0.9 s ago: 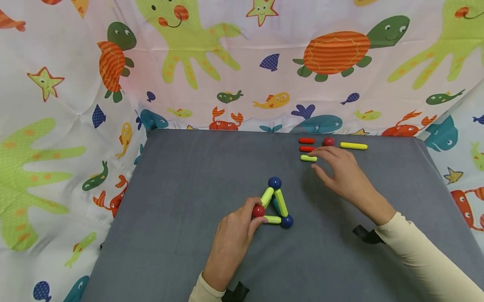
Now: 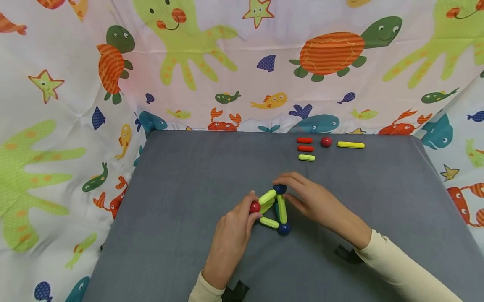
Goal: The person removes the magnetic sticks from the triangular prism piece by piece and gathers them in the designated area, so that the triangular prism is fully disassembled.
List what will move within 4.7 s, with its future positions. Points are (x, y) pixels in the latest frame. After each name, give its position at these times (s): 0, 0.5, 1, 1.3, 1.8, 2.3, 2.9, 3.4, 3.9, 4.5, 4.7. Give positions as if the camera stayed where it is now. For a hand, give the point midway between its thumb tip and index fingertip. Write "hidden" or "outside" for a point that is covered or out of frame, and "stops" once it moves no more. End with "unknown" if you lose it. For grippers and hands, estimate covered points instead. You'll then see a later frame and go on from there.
magnetic stick and ball structure: (271, 211) (274, 221) (273, 222) stops
blue magnetic ball: (280, 188) (291, 206) (291, 207) (291, 208) (291, 209) (291, 210) (292, 212) (302, 207) (314, 185) (326, 160) (327, 157)
short lime magnetic stick: (267, 197) (273, 204) (274, 209) stops
long lime magnetic stick: (282, 210) (283, 224) (278, 230) stops
right hand: (280, 192) (289, 210) (290, 212) (290, 212) (290, 212) (289, 213) (288, 214) (294, 209) (311, 187) (323, 163) (325, 159)

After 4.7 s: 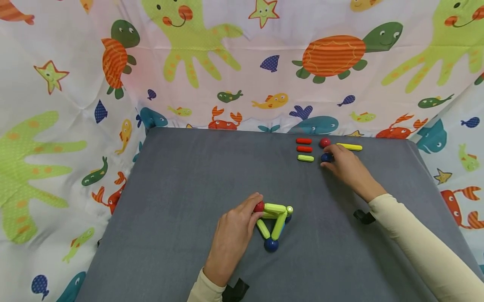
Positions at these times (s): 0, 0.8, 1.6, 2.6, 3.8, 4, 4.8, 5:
short lime magnetic stick: (275, 208) (275, 208) (275, 208) (274, 206) (274, 206) (273, 205) (304, 176) (307, 171)
right hand: (324, 160) (324, 155) (294, 178) (267, 210) (267, 208) (268, 206) (299, 178) (305, 174)

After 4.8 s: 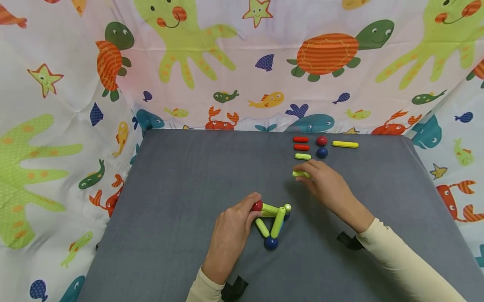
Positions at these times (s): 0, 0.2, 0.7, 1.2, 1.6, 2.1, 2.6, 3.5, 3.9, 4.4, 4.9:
short lime magnetic stick: (287, 208) (287, 208) (287, 208) (287, 208) (287, 208) (287, 208) (287, 208) (288, 207) (288, 206) (289, 205) (295, 193)
right hand: (296, 176) (302, 172) (304, 168) (301, 167) (301, 168) (289, 191) (284, 213) (283, 211) (284, 210) (286, 208) (291, 191)

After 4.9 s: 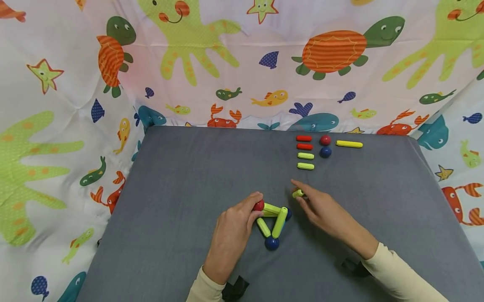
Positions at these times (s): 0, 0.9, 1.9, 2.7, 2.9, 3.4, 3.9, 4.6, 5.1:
short lime magnetic stick: (298, 194) (307, 177) stops
long lime magnetic stick: (280, 222) (280, 222) (280, 222) (280, 222) (278, 226) (281, 220) (282, 221) (291, 221) hidden
right hand: (294, 191) (306, 179) (305, 178) (291, 193) (280, 218) (279, 231) (278, 232) (281, 234) (284, 236)

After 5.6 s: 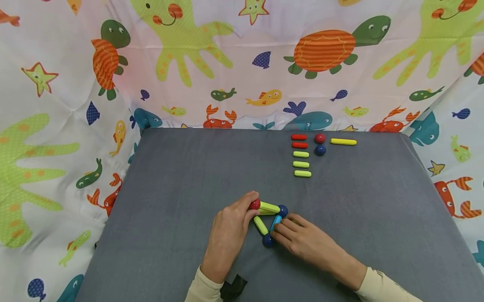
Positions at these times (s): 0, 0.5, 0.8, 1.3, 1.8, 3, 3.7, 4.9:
long lime magnetic stick: hidden hidden (300, 208) (327, 179) (337, 161) (339, 150) (344, 150) (344, 150)
right hand: (279, 233) (283, 228) (298, 211) (328, 183) (335, 164) (337, 151) (309, 158) (249, 207)

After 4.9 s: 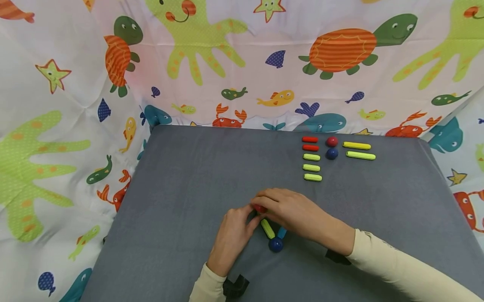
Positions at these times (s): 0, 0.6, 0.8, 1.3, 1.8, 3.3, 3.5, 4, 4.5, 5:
red magnetic ball: (260, 208) (260, 208) (260, 208) (261, 207) (266, 200) (336, 168) stops
right hand: (258, 210) (259, 210) (259, 211) (260, 210) (265, 203) (333, 170) (332, 170) (332, 170) (330, 166) (289, 199)

